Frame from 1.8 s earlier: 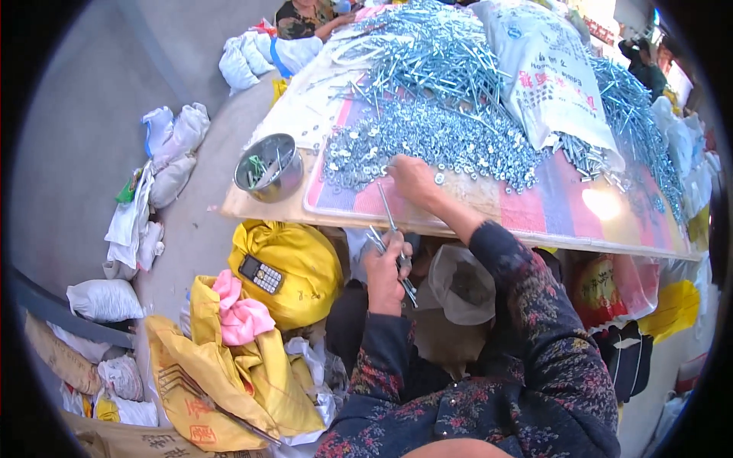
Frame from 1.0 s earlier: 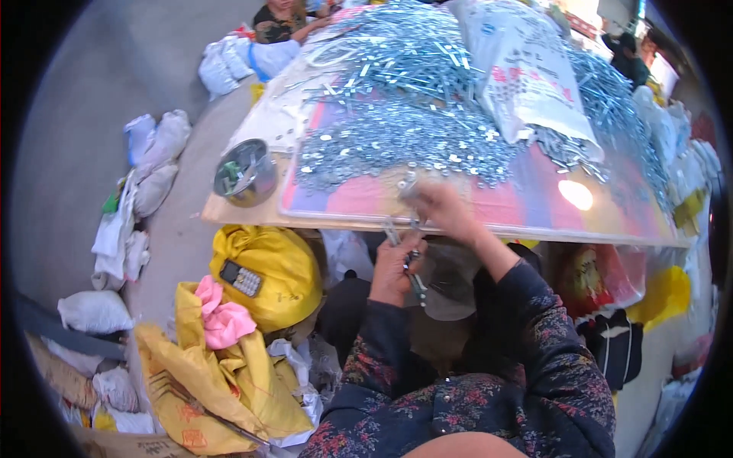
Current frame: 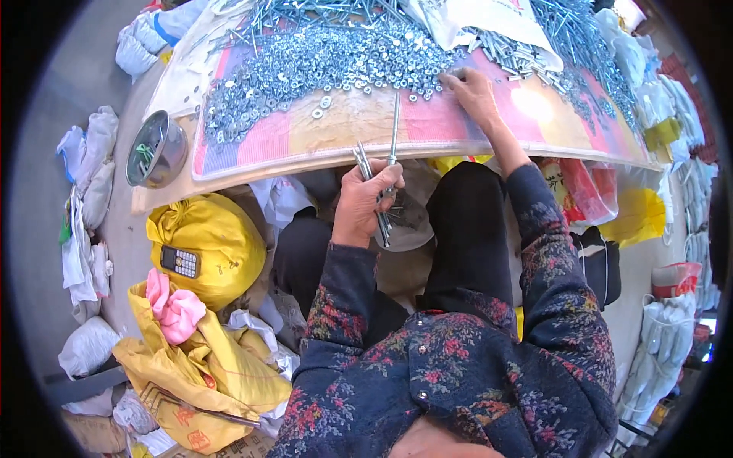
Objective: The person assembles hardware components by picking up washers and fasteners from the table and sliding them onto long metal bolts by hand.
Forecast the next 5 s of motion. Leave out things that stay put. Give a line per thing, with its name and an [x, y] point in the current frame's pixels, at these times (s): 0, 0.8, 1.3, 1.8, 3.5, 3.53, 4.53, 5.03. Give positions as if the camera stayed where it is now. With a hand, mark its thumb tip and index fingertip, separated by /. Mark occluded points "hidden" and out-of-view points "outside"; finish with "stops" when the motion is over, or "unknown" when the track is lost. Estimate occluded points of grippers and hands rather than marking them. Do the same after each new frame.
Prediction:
bunch of long metal bolts: [373, 197] [344, 192] [349, 186] [311, 193] [379, 230] [383, 232] [383, 200] [378, 199]
long metal bolt: [394, 137] [352, 134] [365, 150] [311, 150] hidden hidden hidden hidden
long metal bolt: hidden hidden hidden hidden [381, 194] [384, 196] [414, 150] [400, 141]
left hand: [396, 167]/[393, 169] [366, 163]/[364, 164] [366, 176]/[359, 174] [337, 166]/[333, 171] [401, 194]/[404, 203] [402, 201]/[405, 211] [404, 176]/[417, 181] [394, 164]/[405, 167]
right hand: [440, 78]/[447, 81] [382, 88]/[368, 98] [405, 66]/[331, 80] [385, 73]/[308, 95] [391, 167]/[384, 167] [389, 177]/[381, 175] [479, 51]/[485, 50] [457, 75]/[442, 72]

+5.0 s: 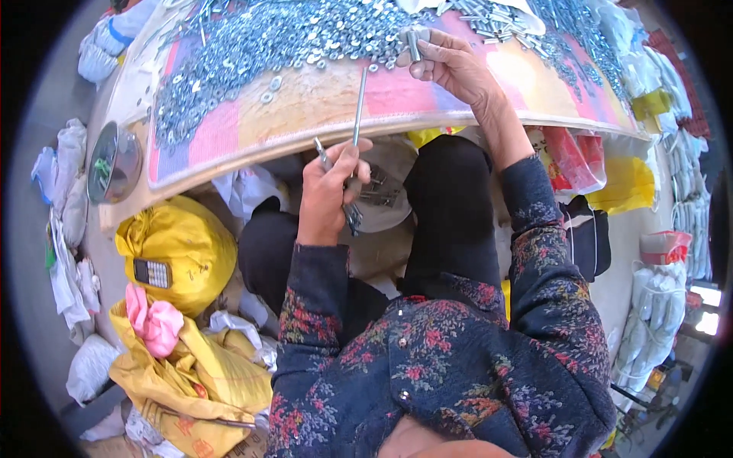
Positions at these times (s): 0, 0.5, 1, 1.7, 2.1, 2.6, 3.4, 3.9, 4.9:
bunch of long metal bolts: [339, 188] [310, 206] [327, 206] [299, 217] [286, 212] [326, 202] [359, 196] [348, 193] [322, 193]
long metal bolt: [359, 120] [323, 136] [353, 138] [292, 156] [272, 147] [333, 134] [372, 131] [366, 122] [321, 124]
short metal sleeve: [413, 46] [362, 62] [372, 73] [298, 192] [294, 190] hidden hidden hidden hidden
short metal sleeve: hidden hidden hidden hidden hidden hidden [465, 40] [463, 36] [324, 134]
left hand: [353, 147]/[367, 148] [320, 162]/[333, 172] [346, 165]/[358, 166] [280, 169]/[299, 166] [280, 167]/[294, 155] [340, 161]/[349, 152] [372, 154]/[384, 151] [369, 152]/[379, 148] [326, 149]/[335, 149]
right hand: [422, 41]/[405, 39] [373, 62]/[363, 63] [368, 65]/[368, 67] [286, 173]/[288, 180] [283, 76]/[286, 71] [340, 83]/[330, 90] [466, 42]/[473, 43] [446, 45]/[446, 50] [338, 118]/[329, 112]

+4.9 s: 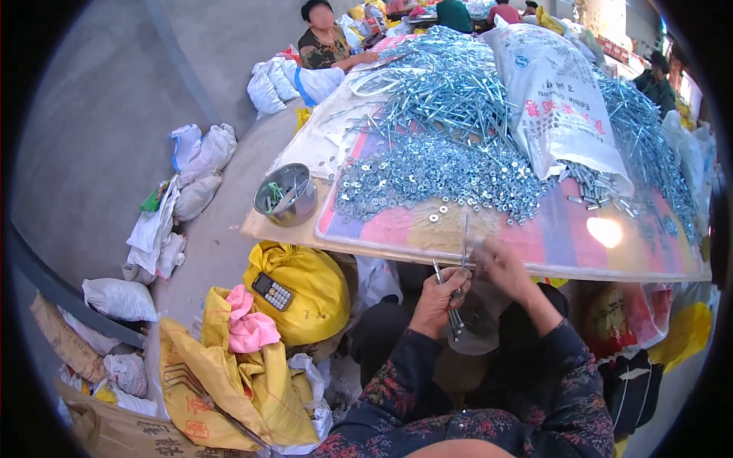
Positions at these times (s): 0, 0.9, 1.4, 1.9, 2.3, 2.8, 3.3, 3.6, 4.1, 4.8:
bunch of long metal bolts: [448, 301] [457, 305] [453, 306] [460, 297] [451, 308] [451, 289] [406, 289] [405, 287] [428, 307] [456, 322]
long metal bolt: [464, 252] [474, 257] [475, 257] [490, 251] [477, 266] [486, 263] [406, 236] [408, 236] [446, 256] hidden
short metal sleeve: [464, 260] [469, 269] [472, 274] [485, 267] [472, 275] [477, 278] [411, 253] [412, 254] [445, 274] hidden
left hand: [462, 271]/[467, 273] [470, 281]/[474, 281] [475, 281]/[476, 279] [485, 279]/[486, 277] [471, 284]/[472, 284] [467, 286]/[465, 283] [431, 268]/[430, 264] [433, 268]/[432, 267] [452, 286]/[449, 289] [478, 316]/[480, 308]
right hand: [476, 251]/[471, 245] [492, 167]/[491, 155] [526, 216]/[535, 213] [517, 205]/[516, 216] [487, 232]/[496, 239] [505, 211]/[453, 214] [508, 215]/[445, 219] [489, 219]/[442, 217] [459, 263]/[446, 255] [475, 291]/[470, 285]

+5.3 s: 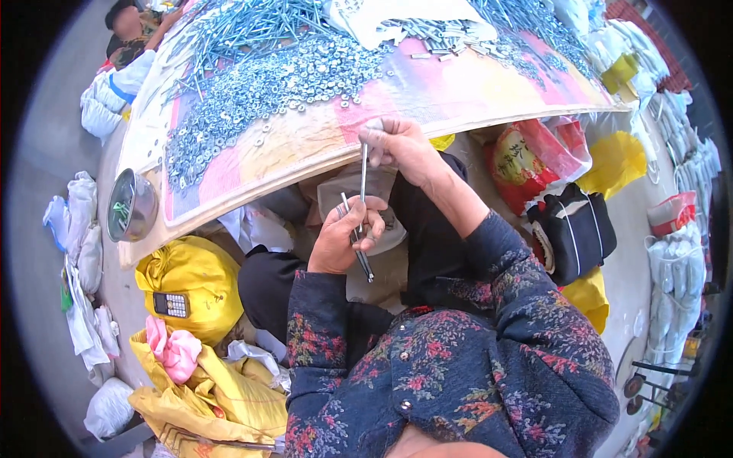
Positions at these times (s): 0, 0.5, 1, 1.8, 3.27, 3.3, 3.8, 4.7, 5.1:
bunch of long metal bolts: [357, 238] [353, 202] [312, 221] [290, 243] [289, 234] [289, 236] [261, 249] [272, 241] [282, 236]
long metal bolt: [363, 183] [363, 136] [305, 157] [275, 181] [270, 170] [269, 172] [231, 203] [246, 191] [262, 181]
left hand: [361, 201]/[381, 208] [379, 162]/[393, 166] [316, 173]/[331, 174] [272, 199]/[286, 198] [277, 195]/[290, 190] [275, 196]/[288, 191] [236, 213]/[247, 208] [256, 201]/[262, 200] [273, 195]/[280, 192]
right hand: [362, 133]/[361, 139] [457, 48]/[460, 48] [421, 11]/[411, 11] [269, 192]/[272, 198] [259, 126]/[259, 136] [256, 128]/[256, 138] [231, 142]/[223, 139] [271, 120]/[269, 115] [261, 120]/[264, 116]

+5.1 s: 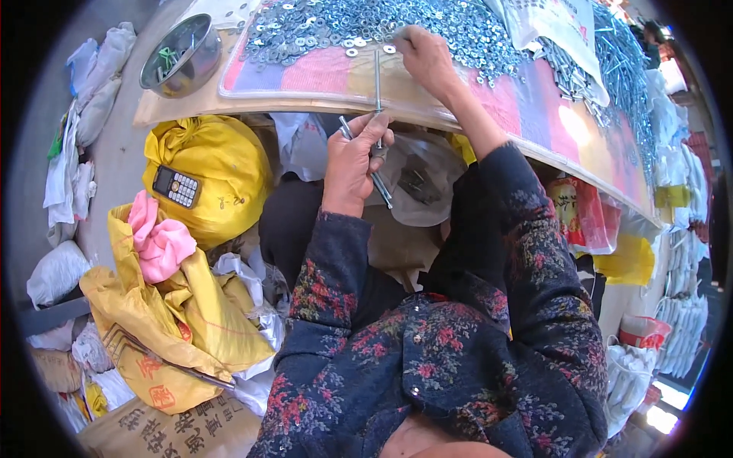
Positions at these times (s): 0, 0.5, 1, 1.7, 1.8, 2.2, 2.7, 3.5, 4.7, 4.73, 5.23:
bunch of long metal bolts: [366, 164] [415, 175] [437, 175] [408, 167] [403, 162] [378, 129] [367, 133] [368, 141] [394, 153] [394, 155] [411, 164]
long metal bolt: [378, 97] [440, 113] [472, 125] [435, 109] [425, 97] [407, 96] [392, 99] [398, 103] [444, 122] [444, 133] hidden
left hand: [384, 117]/[388, 119] [441, 140]/[441, 143] [467, 150]/[462, 150] [435, 137]/[431, 136] [428, 130]/[424, 130] [411, 123]/[404, 126] [397, 126]/[390, 121] [404, 128]/[399, 131] [423, 160]/[417, 152] [423, 165]/[417, 154] [450, 184]/[453, 162]
right hand: [397, 40]/[398, 39] [463, 78]/[462, 74] [520, 78]/[524, 79] [447, 101]/[446, 102] [444, 96]/[438, 97] [512, 73]/[429, 51] [499, 49]/[412, 32] [447, 40]/[374, 41] [428, 147]/[428, 138] [429, 152]/[429, 143] [435, 157]/[431, 152]

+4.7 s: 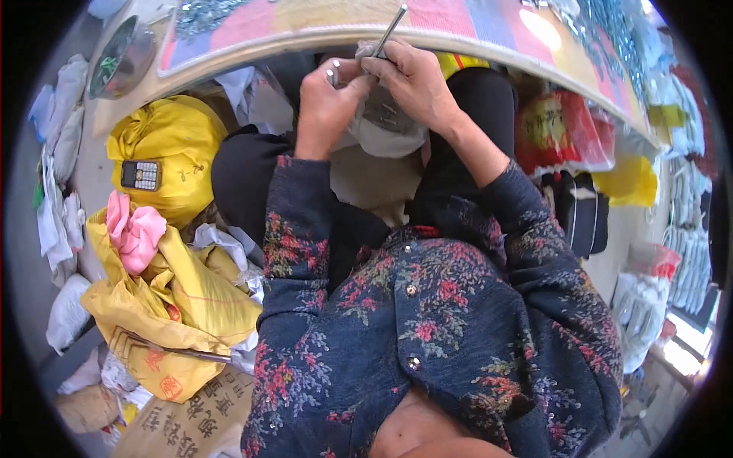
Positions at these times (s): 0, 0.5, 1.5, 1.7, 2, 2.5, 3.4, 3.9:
bunch of long metal bolts: [334, 76] [354, 80] [397, 91] [394, 94] [375, 97] [338, 108] [320, 109] [317, 106]
long metal bolt: hidden hidden [421, 30] [416, 33] [397, 31] [362, 31] [322, 26] [305, 36]
short metal sleeve: hidden hidden hidden outside outside outside [316, 71] [316, 77]
left hand: [368, 78]/[361, 70] [404, 93]/[404, 71] [412, 56]/[423, 67] [413, 53]/[422, 56] [396, 48]/[406, 58] [356, 55]/[368, 65] [312, 53]/[323, 51] [307, 49]/[321, 49]
right hand: [370, 62]/[370, 55] [378, 66]/[374, 64] outside outside outside outside [309, 23]/[316, 44] outside

